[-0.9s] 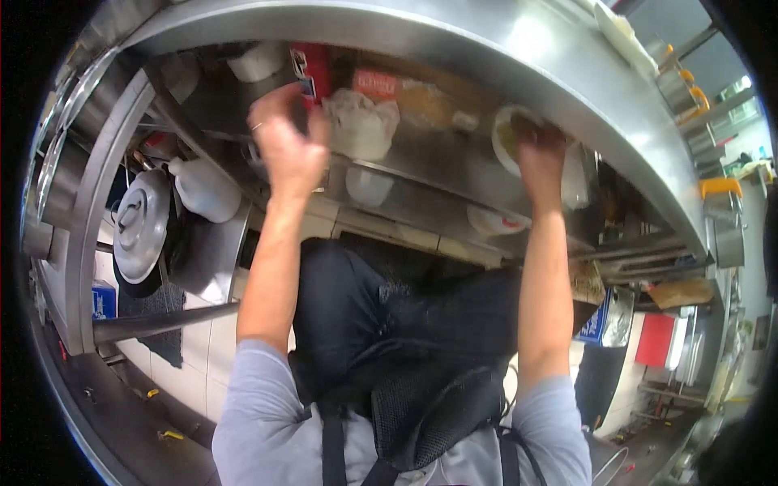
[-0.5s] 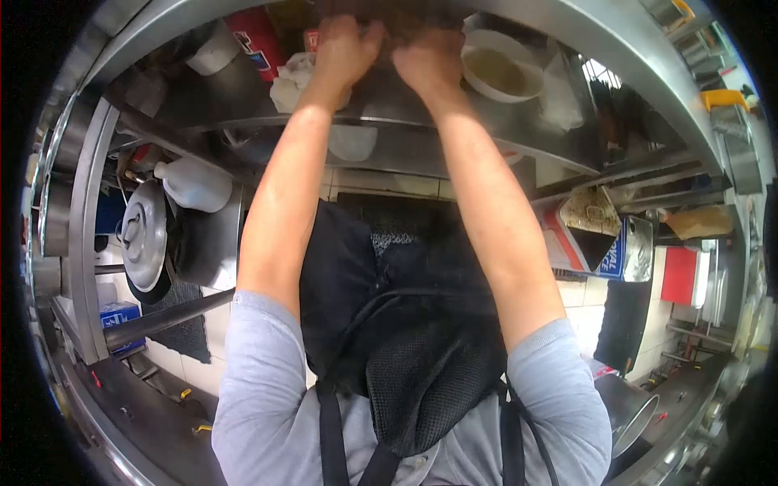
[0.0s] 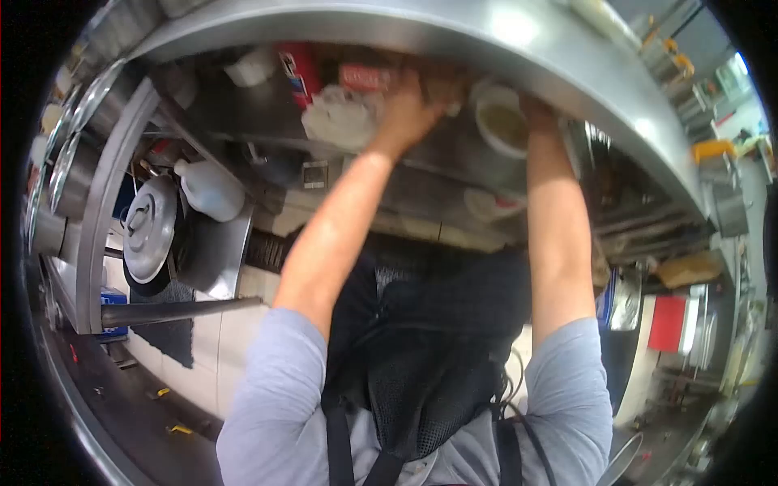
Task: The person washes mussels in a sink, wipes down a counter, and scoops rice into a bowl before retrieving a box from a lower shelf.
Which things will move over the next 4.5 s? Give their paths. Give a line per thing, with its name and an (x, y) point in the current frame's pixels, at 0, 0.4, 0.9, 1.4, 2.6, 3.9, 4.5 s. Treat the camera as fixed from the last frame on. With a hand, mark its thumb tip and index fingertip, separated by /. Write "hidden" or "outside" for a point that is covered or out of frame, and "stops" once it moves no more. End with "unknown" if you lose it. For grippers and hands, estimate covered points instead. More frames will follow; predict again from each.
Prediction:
cardboard box with red FRAGILE sticker: (438, 85) (413, 84) (385, 87) (406, 98) (418, 88) (416, 74) (400, 85)
left hand: (447, 103)/(417, 67) (397, 84)/(369, 61) (352, 76)/(314, 73) (339, 66)/(325, 58) (382, 112)/(365, 61) (401, 103)/(382, 47) (354, 28)/(348, 18)
right hand: (513, 47)/(520, 38) (473, 78)/(490, 71) (417, 139)/(436, 109) (471, 109)/(475, 98) (448, 89)/(442, 91) (456, 84)/(450, 78) (446, 106)/(453, 85)

